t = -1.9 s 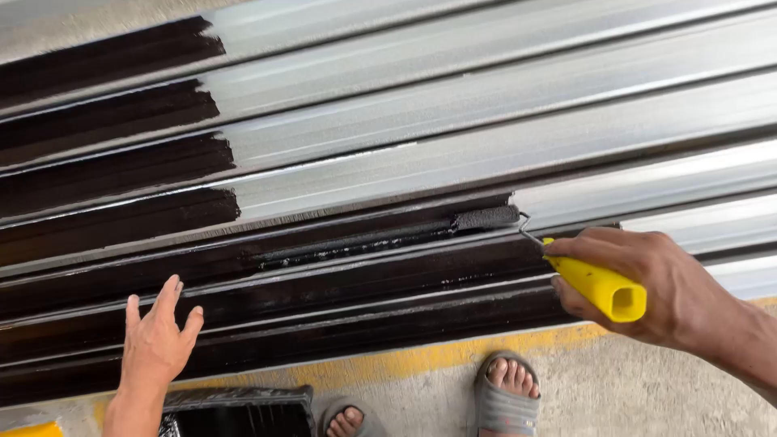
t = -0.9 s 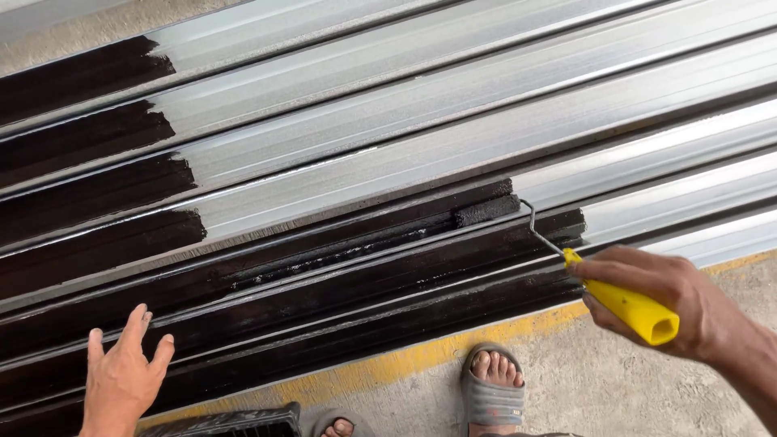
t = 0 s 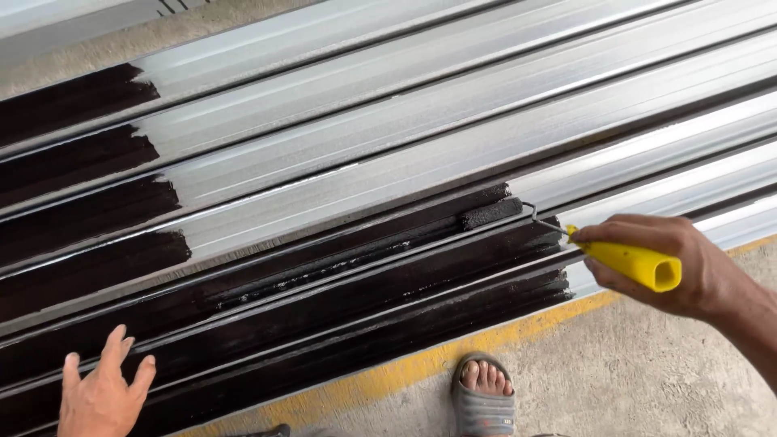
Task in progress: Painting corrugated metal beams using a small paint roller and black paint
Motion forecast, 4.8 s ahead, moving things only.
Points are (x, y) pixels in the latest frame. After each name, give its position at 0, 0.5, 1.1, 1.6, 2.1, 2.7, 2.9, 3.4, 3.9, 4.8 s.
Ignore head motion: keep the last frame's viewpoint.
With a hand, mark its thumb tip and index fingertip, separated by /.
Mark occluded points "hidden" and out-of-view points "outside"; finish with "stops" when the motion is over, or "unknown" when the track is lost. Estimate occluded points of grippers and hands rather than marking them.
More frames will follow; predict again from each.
small paint roller with yellow handle: (575, 237) (599, 225) (616, 225) (624, 249) (637, 227) (627, 248) (586, 256) (557, 280) (530, 288) (470, 307)
left hand: (148, 361)/(120, 327) (143, 361)/(113, 326) (145, 353)/(114, 320) (145, 352)/(117, 321) (148, 361)/(119, 332) (144, 355)/(118, 326) (146, 352)/(119, 323) (149, 351)/(122, 322) (144, 351)/(115, 322) (149, 344)/(125, 317)
right hand: (585, 276)/(573, 241) (610, 264)/(601, 229) (627, 269)/(619, 230) (671, 291)/(625, 246) (638, 241)/(650, 213) (633, 262)/(641, 230) (589, 273)/(597, 246) (561, 310)/(560, 265) (536, 323)/(532, 274) (474, 339)/(477, 294)

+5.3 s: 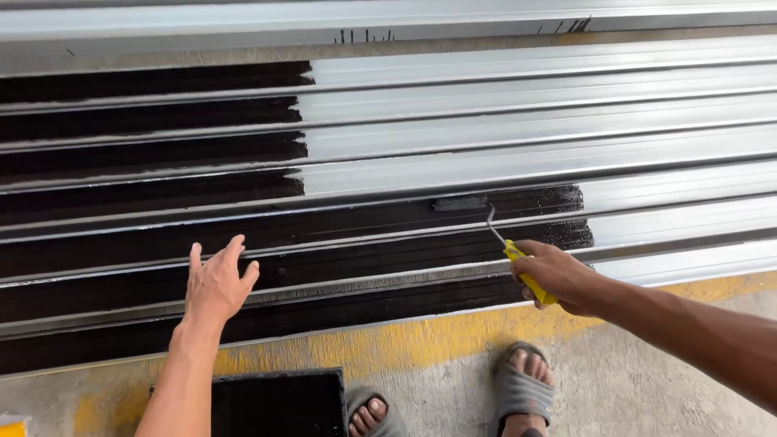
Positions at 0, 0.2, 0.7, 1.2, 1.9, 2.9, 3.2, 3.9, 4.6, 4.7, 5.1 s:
small paint roller with yellow handle: (512, 251) (492, 246) (491, 258) (453, 256) (418, 273) (355, 280) (338, 279) (312, 240) (291, 225) (288, 222) (299, 212)
left hand: (254, 262)/(241, 240) (258, 261)/(244, 237) (257, 268)/(242, 245) (259, 257)/(242, 234) (261, 263)/(243, 244) (261, 260)/(242, 238) (262, 259)/(243, 237) (228, 259)/(223, 237) (189, 276)/(182, 253) stops
right hand: (514, 267)/(513, 248) (490, 261)/(496, 241) (493, 279)/(498, 255) (450, 275)/(455, 255) (417, 296)/(422, 270) (350, 300)/(365, 270) (330, 303)/(351, 271) (316, 270)/(302, 232) (274, 234)/(287, 233) (270, 237)/(282, 234) (283, 224)/(295, 223)

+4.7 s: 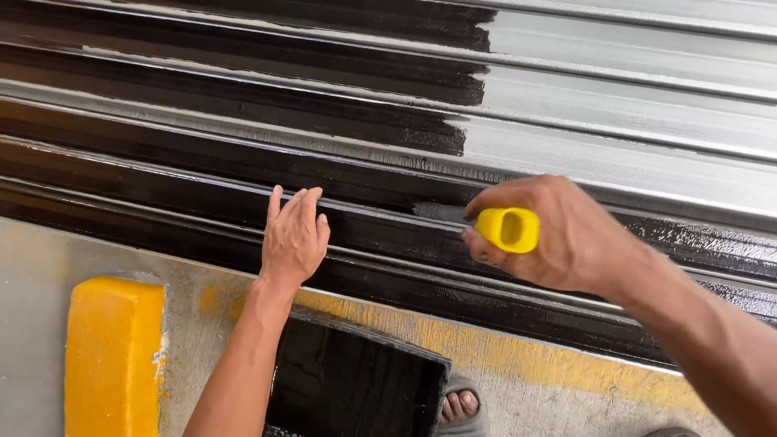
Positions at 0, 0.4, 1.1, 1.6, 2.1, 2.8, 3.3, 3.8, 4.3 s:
small paint roller with yellow handle: (486, 223) (504, 214) (569, 228) (597, 223) (642, 246) (678, 255) (748, 267) (761, 282) outside
left hand: (323, 215)/(318, 191) (322, 217)/(320, 195) (320, 217)/(320, 196) (320, 217)/(320, 198) (314, 219)/(317, 199) (315, 219)/(317, 200) (311, 218)/(311, 200) stops
right hand: (463, 242)/(467, 230) (488, 232)/(484, 219) (556, 247)/(546, 237) (592, 239)/(578, 227) (636, 271)/(612, 248) (678, 278)/(654, 253) (758, 296)/(722, 260) (763, 314)/(730, 279) outside

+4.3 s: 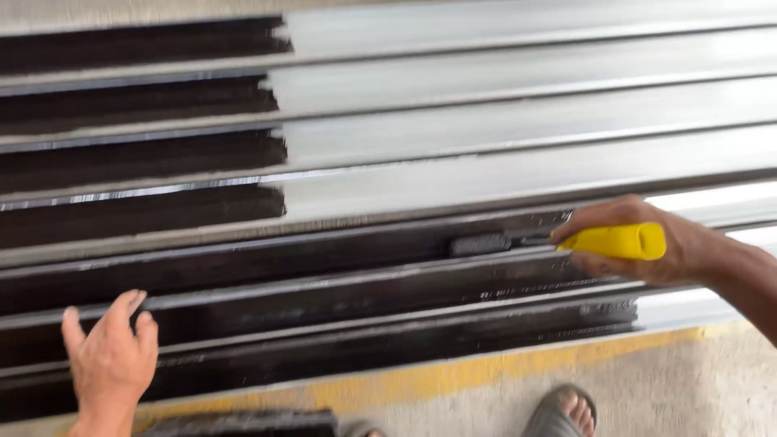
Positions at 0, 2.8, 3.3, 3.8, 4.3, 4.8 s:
small paint roller with yellow handle: (571, 244) (744, 227) (580, 317) (389, 421) outside outside
right hand: (573, 264)/(552, 244) (767, 246)/(733, 230) unknown

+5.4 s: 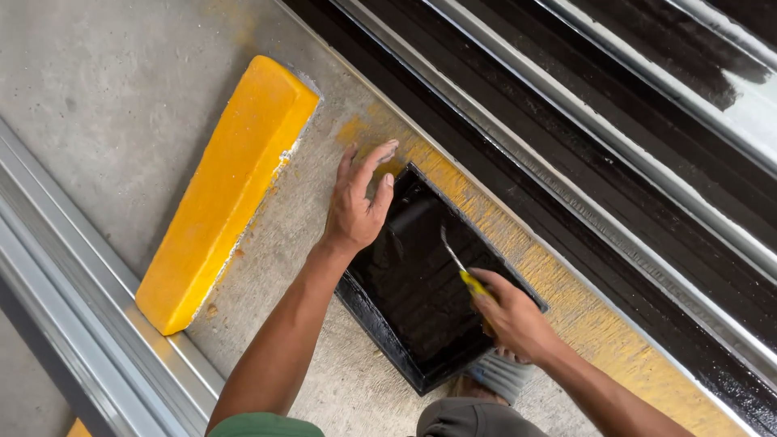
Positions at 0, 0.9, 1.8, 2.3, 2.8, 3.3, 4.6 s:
small paint roller with yellow handle: (467, 279) (507, 305) (724, 364) (752, 251) (750, 180) (762, 165) outside
left hand: (387, 179)/(391, 148) (403, 170)/(412, 142) (414, 104)/(418, 73) (611, 65)/(620, 34) (617, 62)/(620, 36) (612, 67)/(614, 48) (609, 69)/(615, 49)
right hand: (478, 300)/(469, 278) (524, 327)/(507, 307) outside/(725, 345) (756, 277)/(740, 253) (751, 202)/(759, 178) (725, 163)/(759, 148) outside

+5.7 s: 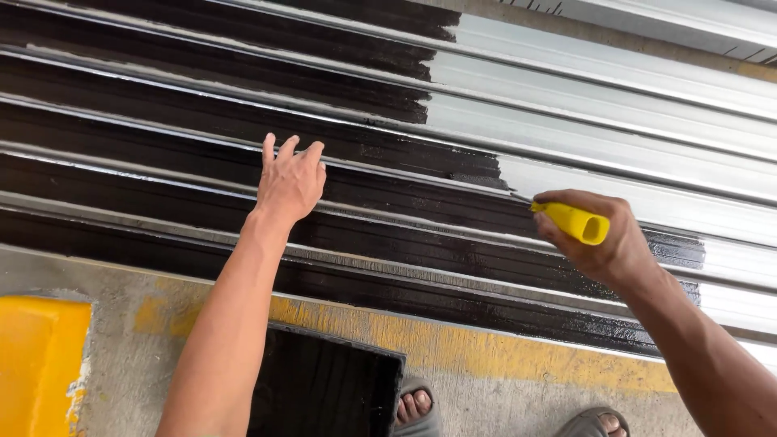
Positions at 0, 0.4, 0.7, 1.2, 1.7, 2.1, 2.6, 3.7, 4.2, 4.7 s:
small paint roller with yellow handle: (540, 208) (540, 197) (505, 198) (458, 190) (605, 211) (573, 223) (600, 203) (673, 226) (685, 233) (709, 223)
left hand: (321, 165)/(319, 151) (320, 166)/(319, 151) (320, 165)/(318, 151) (319, 163)/(318, 148) (315, 164)/(315, 148) (313, 166)/(311, 152) (312, 167)/(309, 154) (312, 170)/(310, 155) (311, 166)/(306, 146) (310, 166)/(302, 149)
right hand: (534, 220)/(535, 203) (529, 220)/(529, 195) (492, 222)/(492, 194) (454, 202)/(452, 184) (602, 232)/(600, 206) (566, 239)/(562, 218) (593, 220)/(592, 199) (669, 239)/(666, 220) (682, 253)/(679, 231) (709, 240)/(705, 220)

